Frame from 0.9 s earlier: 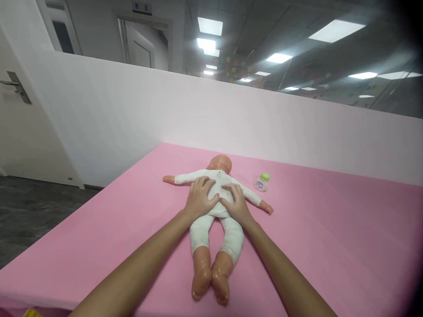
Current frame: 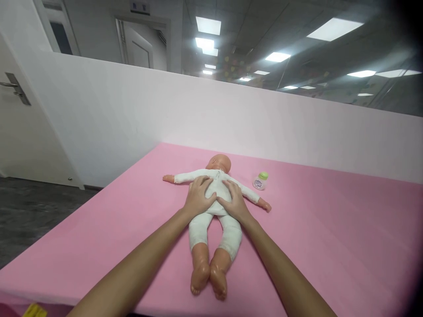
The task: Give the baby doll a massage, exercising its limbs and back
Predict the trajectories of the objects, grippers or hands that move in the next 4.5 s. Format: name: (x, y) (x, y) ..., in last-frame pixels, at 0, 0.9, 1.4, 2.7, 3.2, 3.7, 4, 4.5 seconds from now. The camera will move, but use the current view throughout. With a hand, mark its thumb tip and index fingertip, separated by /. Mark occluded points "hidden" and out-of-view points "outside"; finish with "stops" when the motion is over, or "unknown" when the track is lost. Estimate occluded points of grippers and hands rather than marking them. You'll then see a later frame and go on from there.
left hand: (214, 192)/(214, 181) (215, 195)/(215, 182) (213, 193)/(212, 187) (216, 193)/(215, 182) (212, 190)/(215, 182) (212, 190)/(215, 182) (212, 190)/(215, 184) (211, 191)/(212, 189)
right hand: (218, 197)/(222, 182) (218, 199)/(222, 182) (219, 195)/(223, 190) (220, 195)/(221, 180) (220, 195)/(226, 177) (221, 194)/(223, 183) stops

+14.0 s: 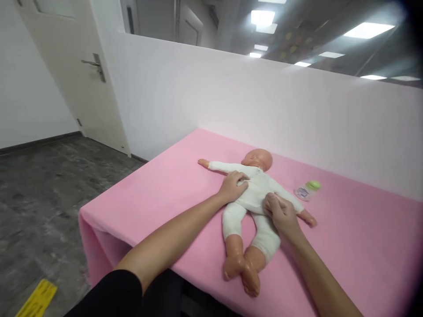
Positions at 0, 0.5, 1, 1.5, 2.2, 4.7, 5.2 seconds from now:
right hand: (269, 194)/(275, 213) (276, 189)/(255, 196) (269, 190)/(261, 203) (283, 186)/(279, 204) (283, 187)/(281, 206) unknown

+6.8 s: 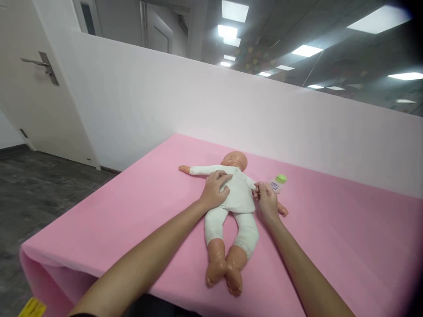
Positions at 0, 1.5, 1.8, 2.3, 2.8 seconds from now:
left hand: (226, 188)/(233, 177) (228, 187)/(231, 187) (227, 187)/(231, 187) (232, 192)/(236, 187) (231, 190)/(231, 186)
right hand: (260, 183)/(255, 188) (246, 186)/(243, 197) (250, 185)/(245, 197) (234, 193)/(240, 181) (234, 193)/(241, 182)

